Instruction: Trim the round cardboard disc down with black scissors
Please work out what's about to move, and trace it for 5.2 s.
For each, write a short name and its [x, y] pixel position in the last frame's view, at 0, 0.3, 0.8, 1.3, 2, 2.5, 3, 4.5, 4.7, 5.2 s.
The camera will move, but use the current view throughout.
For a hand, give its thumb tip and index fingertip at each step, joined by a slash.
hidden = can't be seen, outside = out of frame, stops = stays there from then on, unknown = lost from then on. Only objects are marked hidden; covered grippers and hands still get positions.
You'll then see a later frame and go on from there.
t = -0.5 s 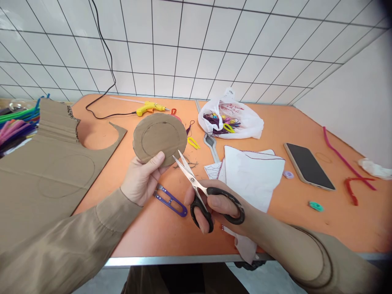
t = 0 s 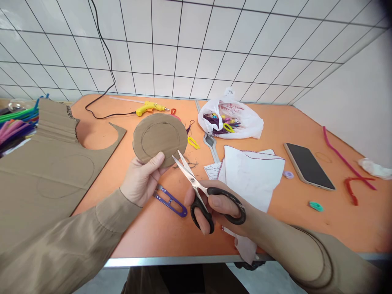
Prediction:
round cardboard disc: [160, 140] [159, 140] [159, 140] [160, 141] [162, 144] [165, 143] [145, 136] [161, 145] stops
left hand: [167, 152]/[166, 142] [167, 152]/[165, 142] [168, 153]/[164, 138] [170, 155]/[164, 141] [171, 155]/[165, 146] [170, 153]/[170, 144] [155, 141]/[149, 132] [168, 151]/[164, 136] [170, 153]/[164, 136] [171, 155]/[164, 139]
right hand: [207, 196]/[186, 207] [208, 198]/[186, 206] [206, 197]/[189, 206] [205, 195]/[190, 205] [204, 190]/[190, 203] [200, 193]/[192, 205] [201, 198]/[190, 205] [197, 198]/[193, 199] [198, 197]/[196, 198] [193, 199]/[195, 201]

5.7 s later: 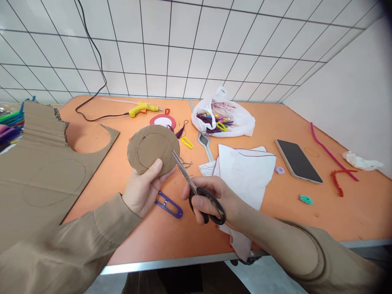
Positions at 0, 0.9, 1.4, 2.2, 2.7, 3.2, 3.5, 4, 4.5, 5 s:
left hand: [163, 157]/[159, 143] [155, 153]/[161, 145] [153, 153]/[159, 142] [156, 157]/[155, 140] [156, 155]/[156, 142] [155, 156]/[157, 141] [156, 155]/[158, 141] [156, 154]/[162, 143] [150, 151]/[159, 141] [154, 152]/[159, 140]
right hand: [186, 203]/[187, 206] [183, 203]/[189, 200] [194, 199]/[189, 199] [188, 201]/[191, 200] [184, 201]/[189, 198] [182, 200]/[190, 198] [184, 199]/[188, 198] [195, 192]/[188, 195] [195, 192]/[188, 198] [193, 196]/[187, 196]

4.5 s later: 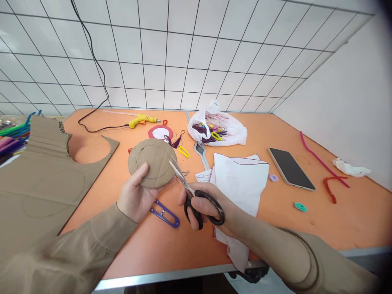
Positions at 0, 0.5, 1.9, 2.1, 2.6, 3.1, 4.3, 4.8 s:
left hand: [148, 161]/[157, 151] [151, 162]/[156, 150] [146, 159]/[154, 149] [147, 159]/[155, 149] [146, 158]/[153, 147] [147, 159]/[148, 144] [151, 162]/[150, 146] [154, 165]/[152, 150]
right hand: [188, 200]/[183, 206] [187, 203]/[183, 204] [183, 202]/[183, 198] [182, 210]/[181, 202] [187, 203]/[183, 201] [192, 201]/[186, 203] [187, 202]/[183, 201] [184, 208]/[183, 202]

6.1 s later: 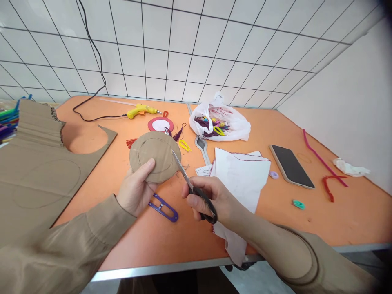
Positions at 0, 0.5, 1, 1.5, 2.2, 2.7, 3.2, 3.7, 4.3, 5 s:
round cardboard disc: [155, 157] [155, 156] [155, 156] [155, 156] [156, 156] [156, 157] [157, 158] [156, 156] [149, 151] [154, 154]
black-handled scissors: [188, 181] [192, 180] [191, 181] [191, 181] [191, 182] [191, 182] [192, 181] [191, 179] [196, 177] [195, 179]
left hand: [153, 158]/[153, 143] [155, 156]/[154, 142] [155, 157]/[155, 143] [155, 156]/[155, 143] [158, 159]/[155, 143] [160, 161]/[157, 143] [158, 161]/[157, 143] [153, 155]/[155, 141] [146, 150]/[149, 138] [151, 153]/[150, 137]
right hand: [181, 204]/[188, 199] [191, 196]/[188, 199] [186, 201]/[188, 198] [185, 202]/[187, 197] [184, 207]/[188, 199] [184, 209]/[191, 203] [184, 205]/[195, 201] [189, 194]/[188, 195] [200, 195]/[192, 198] [196, 198]/[191, 199]

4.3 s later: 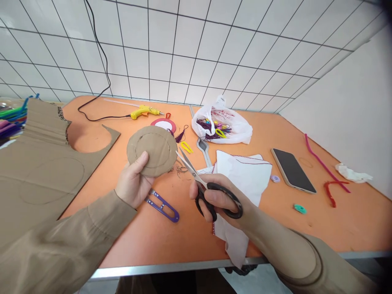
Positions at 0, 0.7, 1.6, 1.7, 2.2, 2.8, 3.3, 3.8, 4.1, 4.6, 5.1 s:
left hand: [149, 150]/[152, 139] [153, 153]/[153, 138] [154, 154]/[152, 141] [154, 154]/[152, 141] [154, 155]/[151, 141] [151, 153]/[152, 141] [153, 153]/[153, 141] [155, 155]/[153, 141] [157, 155]/[154, 138] [157, 157]/[156, 139] [154, 156]/[152, 139]
right hand: [201, 195]/[194, 199] [198, 198]/[193, 200] [188, 206]/[194, 201] [188, 206]/[194, 201] [188, 208]/[194, 202] [190, 200]/[188, 198] [188, 202]/[188, 199] [187, 204]/[190, 200] [188, 207]/[193, 203] [191, 209]/[194, 203] [188, 206]/[196, 203]

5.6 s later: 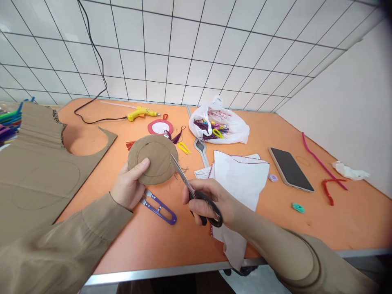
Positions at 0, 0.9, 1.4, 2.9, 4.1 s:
round cardboard disc: [153, 159] [153, 160] [146, 152] [153, 159] [154, 160]
left hand: [150, 156]/[150, 142] [147, 154]/[150, 147] [136, 145]/[139, 135] [152, 155]/[151, 146] [152, 156]/[151, 146]
right hand: [181, 212]/[189, 206] [185, 207]/[184, 205] [196, 213]/[185, 205] [180, 212]/[185, 203] [176, 209]/[188, 203]

